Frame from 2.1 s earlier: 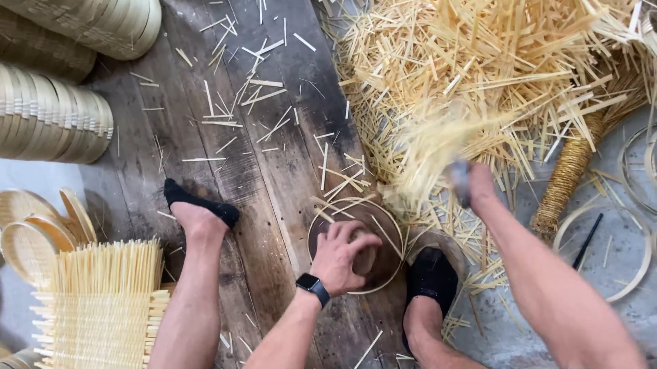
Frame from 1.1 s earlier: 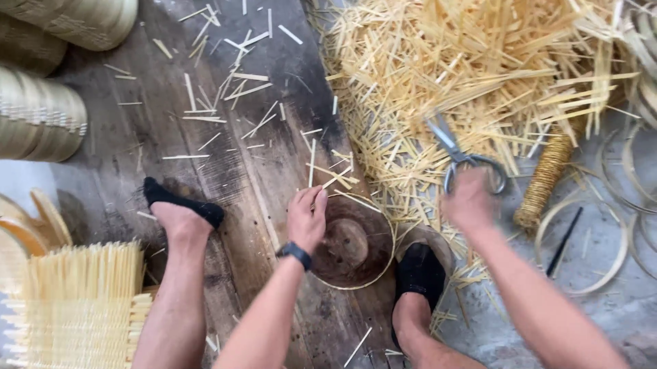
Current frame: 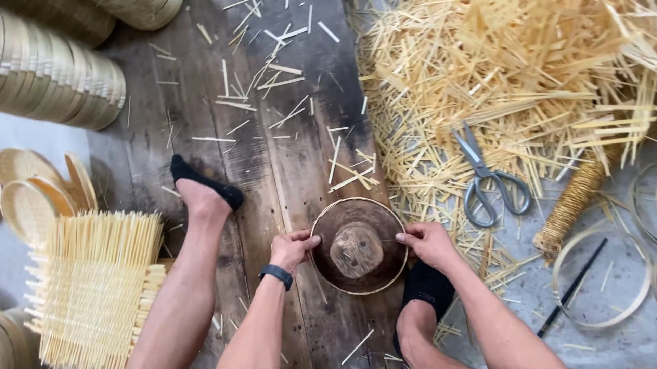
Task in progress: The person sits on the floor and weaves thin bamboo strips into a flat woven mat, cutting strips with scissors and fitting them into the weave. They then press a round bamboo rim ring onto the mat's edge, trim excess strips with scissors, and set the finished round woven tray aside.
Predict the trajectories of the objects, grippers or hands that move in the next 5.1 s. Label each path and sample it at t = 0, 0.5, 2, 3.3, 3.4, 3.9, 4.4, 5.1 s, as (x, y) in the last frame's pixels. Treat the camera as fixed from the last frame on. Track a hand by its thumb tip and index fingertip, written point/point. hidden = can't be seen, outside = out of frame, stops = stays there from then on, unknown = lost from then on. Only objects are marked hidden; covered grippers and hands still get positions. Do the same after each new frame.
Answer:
round dark wooden mold with knob: (358, 246) (362, 234) (449, 235) (379, 220) (379, 203) (382, 200) (369, 199) (340, 214)
round woven bamboo tray: (358, 247) (360, 236) (324, 220) (229, 67) stops
woven bamboo mat: (94, 290) (94, 290) (94, 290) (94, 290) (94, 290) (88, 300) (89, 296) (103, 227)
left hand: (317, 237)/(316, 233) (332, 258)/(336, 254) (370, 252)/(361, 224) (309, 219)/(308, 203) (272, 226)/(269, 211) (157, 281)/(165, 266) (161, 280)/(165, 270) (176, 283)/(190, 281)
right hand: (399, 236)/(402, 237) (400, 251)/(397, 251) (492, 236)/(466, 220) (433, 212)/(433, 202) (427, 213)/(422, 207) (413, 234)/(411, 233) (410, 235)/(409, 239) (429, 223)/(406, 218)

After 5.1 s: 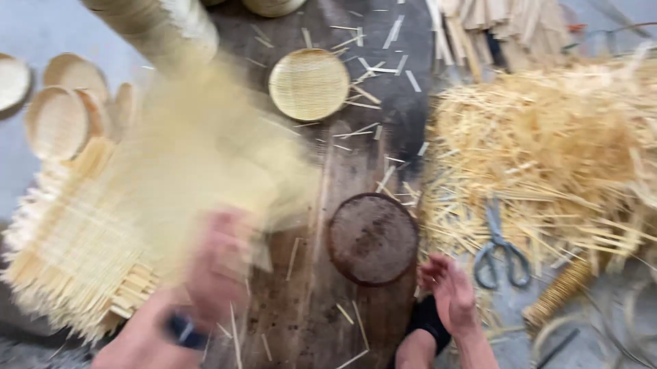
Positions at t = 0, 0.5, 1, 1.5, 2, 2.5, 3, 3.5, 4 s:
woven bamboo mat: (210, 169) (379, 249) (387, 245) (385, 248) (388, 239) (393, 242) (403, 243) (398, 246) (398, 246)
thin bamboo rim ring: (584, 361) (584, 361) (584, 361) (584, 361) (584, 361) (584, 361) (635, 287) (422, 213) (403, 252)
left hand: (231, 248)/(243, 252) (374, 307)/(387, 267) (359, 298)/(381, 257) (363, 269)/(337, 226) (364, 267)/(335, 230) (373, 304)/(389, 260) (397, 293)/(400, 251) (343, 196)/(359, 198) (352, 192)/(343, 210)
right hand: (456, 267)/(432, 259) (439, 264)/(431, 254) (466, 258)/(471, 249) (405, 266)/(421, 250) (406, 262)/(424, 248) (524, 307)/(544, 304) (591, 336)/(598, 328) (510, 215)/(517, 189) (457, 200)/(475, 229)

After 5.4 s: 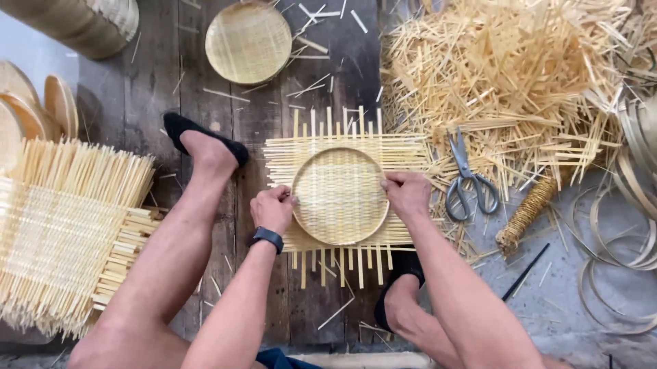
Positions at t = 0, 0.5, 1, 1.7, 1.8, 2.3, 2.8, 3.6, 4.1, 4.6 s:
woven bamboo mat: (342, 193) (342, 193) (342, 193) (342, 193) (338, 182) (337, 171) (335, 174) (335, 185) (390, 195) (381, 184)
thin bamboo rim ring: (340, 196) (338, 198) (345, 196) (338, 200) (341, 203) (346, 212) (343, 210) (340, 209) (360, 185) hidden
left hand: (294, 197)/(289, 187) (293, 197)/(290, 190) (297, 198)/(295, 193) (297, 198)/(291, 190) (312, 175)/(306, 165) (330, 162)/(336, 160) (337, 152)/(331, 155) (306, 158)/(309, 174) (353, 162)/(339, 155) (335, 222)/(324, 205)
right hand: (385, 182)/(387, 173) (387, 182)/(388, 178) (389, 181)/(392, 177) (386, 183)/(389, 178) (356, 197)/(366, 175) (337, 206)/(328, 187) (349, 156)/(350, 166) (315, 155)/(324, 163) (519, 202)/(526, 203) (455, 215)/(475, 198)

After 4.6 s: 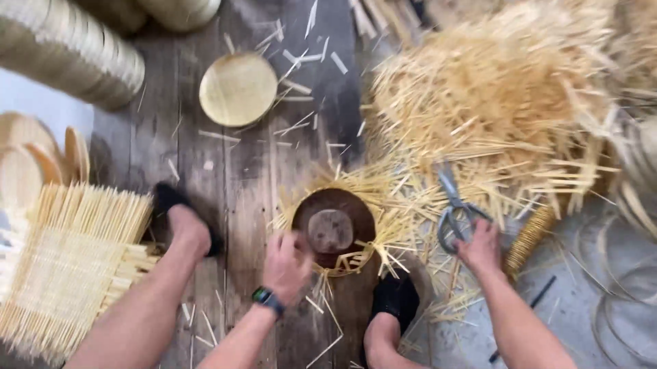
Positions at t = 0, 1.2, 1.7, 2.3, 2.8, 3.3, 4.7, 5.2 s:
grey metal scissors: (457, 208) (369, 265) (426, 239) (439, 284) (399, 239) (400, 240) (389, 227) (403, 230)
round dark wooden mold with knob: (333, 228) (324, 238) (327, 249) (330, 235) (330, 237) (338, 244) (335, 244) (332, 242)
woven bamboo mat: (334, 234) (324, 244) (326, 254) (330, 241) (329, 242) (337, 248) (331, 247) (328, 243)
left hand: (319, 262)/(306, 245) (349, 260)/(316, 212) (333, 270)/(333, 223) (358, 253)/(329, 212) (331, 237)/(298, 212) (314, 220)/(313, 222) (353, 261)/(340, 222) (341, 267)/(345, 224)
right hand: (455, 246)/(476, 227) (364, 263)/(369, 273) (396, 260)/(398, 266) (430, 289)/(446, 290) (413, 261)/(420, 251) (412, 255)/(420, 250) (407, 244)/(415, 233) (404, 242)/(423, 232)

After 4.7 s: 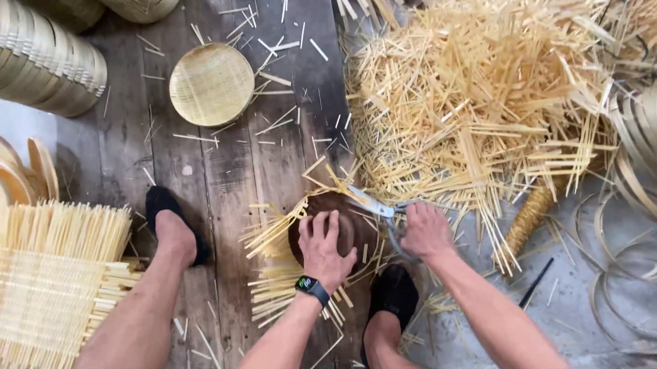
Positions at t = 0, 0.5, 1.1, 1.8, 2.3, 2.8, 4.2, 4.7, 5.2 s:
grey metal scissors: (388, 213) (402, 216) (391, 209) (406, 210) (404, 224) (401, 217) (491, 247) (473, 193) (451, 204)
thin bamboo rim ring: hidden hidden hidden (331, 236) (333, 239) (333, 240) (330, 246) (331, 246) (335, 249)
left hand: (353, 252)/(336, 213) (340, 259)/(341, 214) (352, 254)/(339, 213) (351, 257)/(334, 207) (354, 257)/(344, 214) (355, 256)/(350, 218) (330, 235)/(304, 207) (326, 218)/(318, 200) (342, 200)/(336, 197)
right hand: (408, 230)/(415, 217) (404, 228)/(424, 216) (419, 214)/(419, 207) (434, 221)/(432, 215) (407, 237)/(423, 218) (407, 226)/(417, 204) (477, 257)/(493, 264) (464, 203)/(478, 202) (372, 240)/(375, 238)

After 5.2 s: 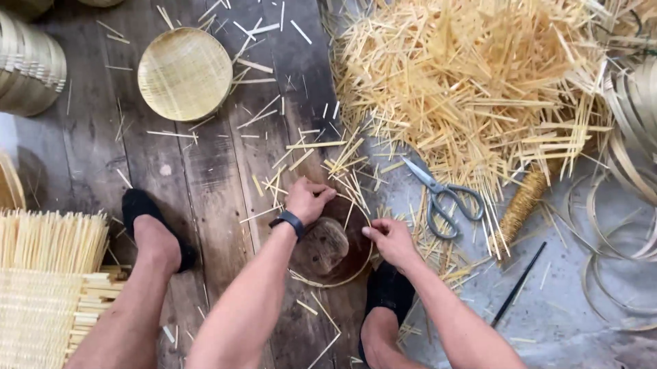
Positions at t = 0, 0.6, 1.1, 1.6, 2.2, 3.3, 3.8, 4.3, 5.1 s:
round dark wooden mold with knob: (328, 242) (328, 240) (333, 244) (330, 223) (341, 246) (451, 245) (428, 240) (402, 235) (367, 207)
woven bamboo mat: (328, 243) (328, 240) (333, 247) (330, 226) (327, 238) (246, 104) (196, 74) (191, 76) (191, 76)
thin bamboo rim ring: (328, 243) (328, 240) (333, 247) (330, 226) (327, 238) (246, 104) (196, 74) (191, 76) (191, 76)
left hand: (334, 193)/(327, 190) (285, 226)/(282, 226) (293, 244)/(294, 241) (311, 256)/(312, 252) (304, 227)/(309, 220) (239, 156)/(249, 149) (216, 124)/(223, 113) (317, 197)/(325, 205) (115, 282)/(122, 272)
right hand: (366, 232)/(369, 229) (370, 239)/(378, 233) (375, 245)/(374, 246) (365, 252)/(363, 252) (343, 270)/(364, 227) (475, 257)/(473, 252) unknown

